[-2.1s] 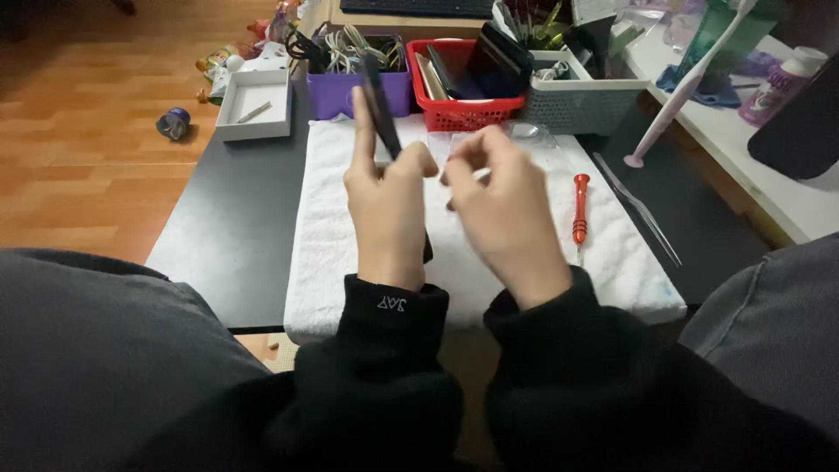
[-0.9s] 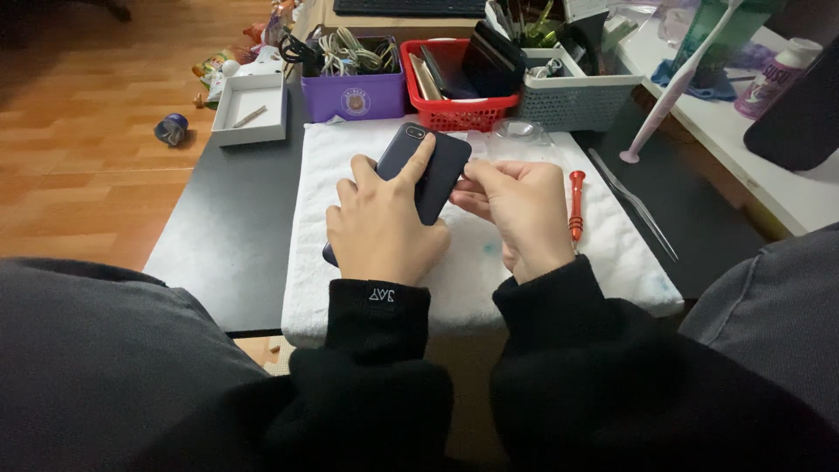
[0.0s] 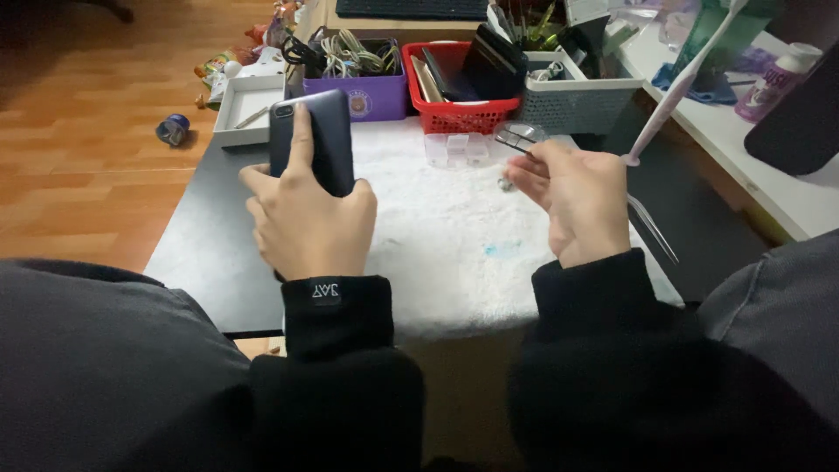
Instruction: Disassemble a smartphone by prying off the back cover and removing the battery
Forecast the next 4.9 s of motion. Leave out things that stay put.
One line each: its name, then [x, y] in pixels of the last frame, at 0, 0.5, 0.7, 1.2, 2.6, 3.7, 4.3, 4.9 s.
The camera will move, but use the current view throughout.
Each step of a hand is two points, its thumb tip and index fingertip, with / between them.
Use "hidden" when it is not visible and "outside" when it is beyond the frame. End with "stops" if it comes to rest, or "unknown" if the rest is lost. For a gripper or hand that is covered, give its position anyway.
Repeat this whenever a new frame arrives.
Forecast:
dark smartphone: [315, 164] [353, 166] [356, 168] [356, 170] [418, 174] [429, 193] stops
small black SIM tray: [514, 139] [493, 141] [485, 142] [474, 143] stops
left hand: [345, 192]/[292, 105] [377, 181]/[323, 109] [381, 187]/[329, 111] [389, 197]/[332, 116] [403, 143]/[410, 142] [434, 160]/[440, 170] [435, 162]/[433, 175] [432, 160]/[423, 178]
right hand: [534, 142]/[527, 151] [508, 147]/[496, 147] [491, 149]/[483, 150] [491, 151]/[479, 144] [445, 190]/[433, 189] [541, 32]/[539, 25] [559, 34]/[543, 18] [554, 33]/[539, 18]

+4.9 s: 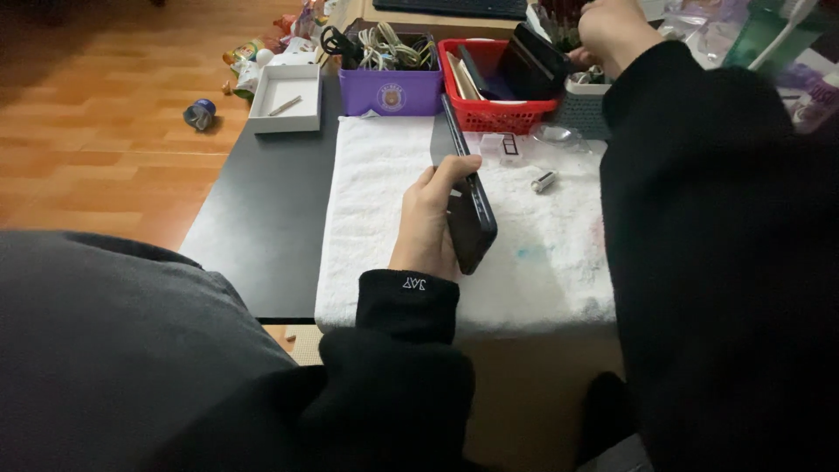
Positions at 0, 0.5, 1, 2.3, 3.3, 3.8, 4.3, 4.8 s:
dark smartphone: [465, 191] [463, 195] [469, 192] [478, 187] [473, 184] [472, 182] [487, 186] [484, 184]
yellow-handled screwdriver: hidden [646, 8] [641, 109] [610, 119] [555, 157] [555, 163] [615, 134] [610, 132]
left hand: [473, 157]/[461, 175] [475, 158]/[469, 173] [492, 170]/[470, 167] [514, 183]/[436, 146] [512, 176]/[427, 157] [519, 180]/[423, 157] [514, 187]/[456, 154] [511, 177]/[458, 148]
right hand: [594, 36]/[579, 20] outside [574, 101]/[553, 104] [527, 115]/[521, 122] [500, 137]/[507, 143] [508, 138]/[513, 138] [521, 120]/[541, 133] [515, 117]/[530, 128]

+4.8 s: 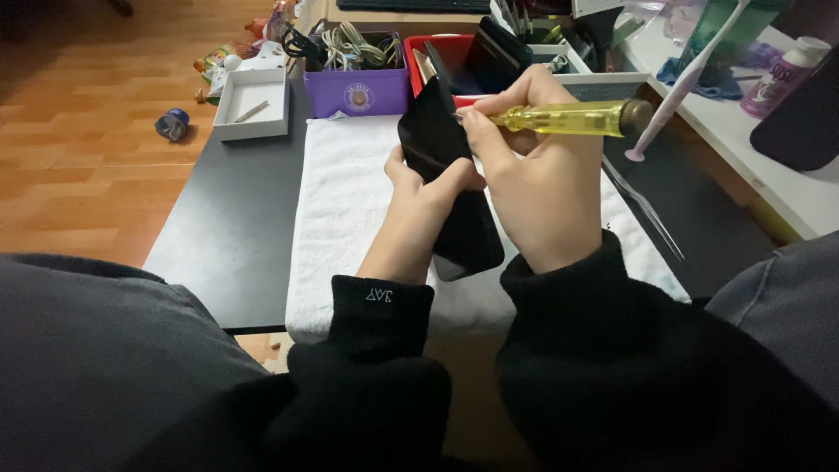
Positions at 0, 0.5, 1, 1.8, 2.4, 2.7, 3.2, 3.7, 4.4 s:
dark smartphone: [450, 178] [449, 174] [424, 150] [433, 157] [439, 170] [443, 180] [432, 171] stops
yellow-handled screwdriver: [556, 119] [558, 112] [497, 136] [513, 122] [528, 127] [550, 117] [551, 122] [559, 120] [543, 145]
left hand: [473, 170]/[424, 144] [470, 180]/[425, 149] [471, 174]/[421, 147] [419, 220]/[387, 200] [485, 175]/[402, 154] [487, 176]/[396, 156] [488, 158]/[362, 132] [490, 158]/[356, 131] [483, 163]/[359, 136]
right hand: [471, 111]/[485, 121] [463, 111]/[478, 125] [454, 126]/[464, 138] [465, 125]/[468, 133] [464, 125]/[470, 133] [463, 126]/[480, 132] [461, 110]/[478, 121] [463, 109]/[479, 120] [454, 122]/[470, 136]

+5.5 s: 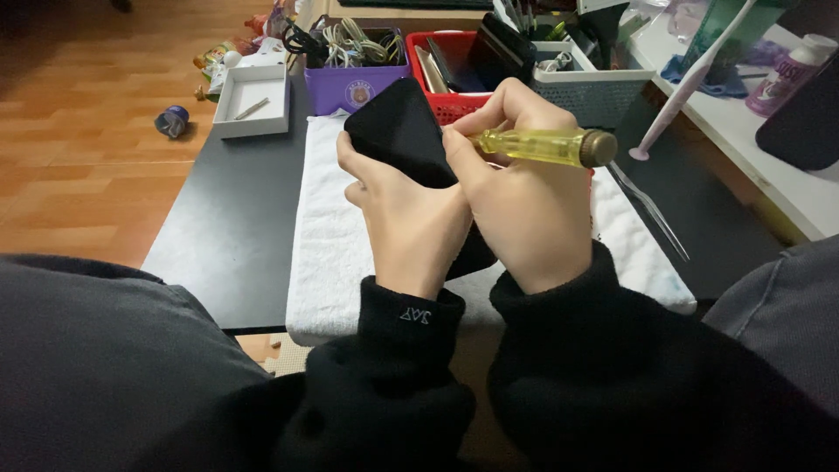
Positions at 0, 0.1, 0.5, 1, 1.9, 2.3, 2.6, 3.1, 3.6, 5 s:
dark smartphone: [417, 164] [414, 162] [421, 166] [408, 161] [417, 169] [426, 189] [423, 189] [418, 193] [416, 191] [409, 195]
yellow-handled screwdriver: [531, 144] [525, 141] [544, 135] [524, 148] [525, 139] [544, 135] [545, 136] [549, 141] [526, 150] [518, 183]
left hand: [475, 161]/[350, 133] [474, 161]/[347, 130] [475, 159]/[353, 141] [467, 165]/[333, 139] [467, 161]/[372, 138] [450, 165]/[347, 148] [443, 158]/[346, 150] [420, 153]/[340, 158] [423, 152]/[336, 158] [408, 158]/[346, 167]
right hand: [451, 129]/[466, 146] [453, 128]/[463, 143] [450, 128]/[468, 142] [456, 141]/[470, 155] [456, 144]/[467, 157] [445, 147]/[464, 153] [448, 144]/[468, 152] [444, 159]/[470, 165] [446, 158]/[466, 171] [442, 188]/[456, 191]

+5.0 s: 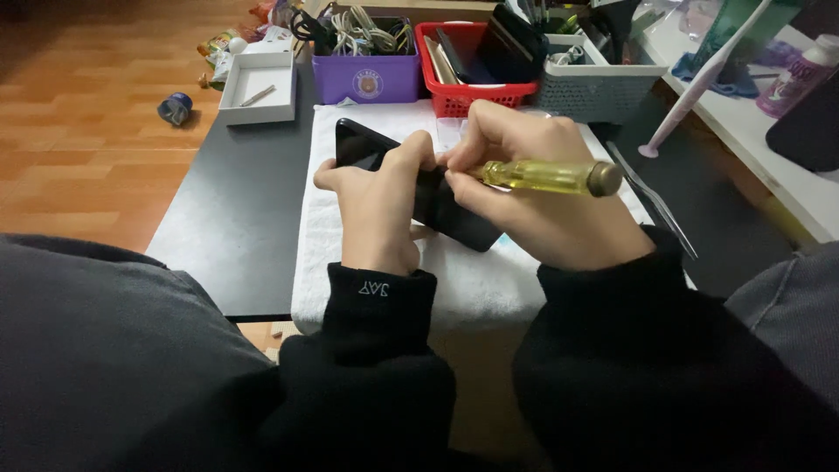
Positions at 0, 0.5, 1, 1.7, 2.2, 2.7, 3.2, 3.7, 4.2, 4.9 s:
dark smartphone: [419, 186] [416, 189] [417, 187] [420, 188] [418, 187] [419, 186] [414, 158] [419, 167] [421, 170] [404, 165]
yellow-handled screwdriver: [534, 176] [516, 184] [525, 167] [532, 163] [528, 168] [530, 167] [543, 175] [538, 167] [540, 167] [560, 152]
left hand: [421, 148]/[355, 156] [413, 149]/[359, 147] [415, 152]/[362, 146] [417, 150]/[366, 144] [412, 149]/[366, 144] [416, 151]/[368, 138] [420, 136]/[355, 89] [419, 143]/[365, 107] [425, 143]/[371, 117] [394, 128]/[345, 128]
right hand: [456, 179]/[470, 182] [445, 176]/[465, 180] [444, 168]/[464, 178] [443, 166]/[466, 171] [441, 167]/[456, 169] [443, 165]/[459, 167] [441, 153]/[452, 158] [441, 153]/[455, 157] [448, 151]/[465, 159] [462, 146]/[482, 149]

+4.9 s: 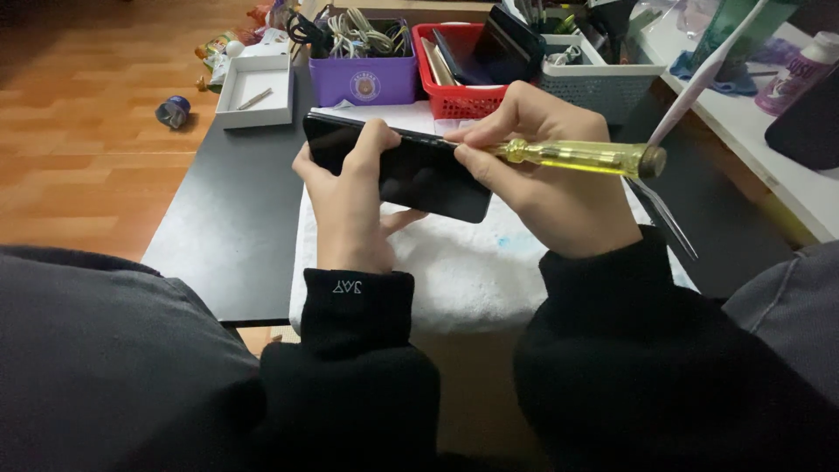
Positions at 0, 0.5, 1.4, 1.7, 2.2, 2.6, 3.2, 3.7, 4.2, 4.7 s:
dark smartphone: [400, 168] [400, 170] [391, 144] [392, 135] [390, 136] [387, 136] [388, 134] [393, 129] [447, 125] [425, 145]
yellow-handled screwdriver: [557, 153] [559, 148] [607, 144] [622, 135] [616, 139] [614, 144] [607, 144] [597, 147] [653, 122] [597, 147]
left hand: [389, 132]/[341, 132] [388, 136]/[338, 136] [348, 99]/[352, 127] [333, 92]/[357, 109] [332, 98]/[360, 108] [329, 99]/[361, 111] [335, 103]/[364, 117] [332, 95]/[371, 101] [381, 102]/[451, 124] [362, 122]/[403, 137]
right hand: [458, 148]/[478, 152] [456, 150]/[474, 152] [473, 128]/[505, 124] [485, 119]/[504, 121] [479, 124]/[507, 123] [479, 124]/[509, 123] [481, 116]/[503, 120] [480, 114]/[509, 121] [509, 90]/[532, 99] [465, 126]/[486, 129]

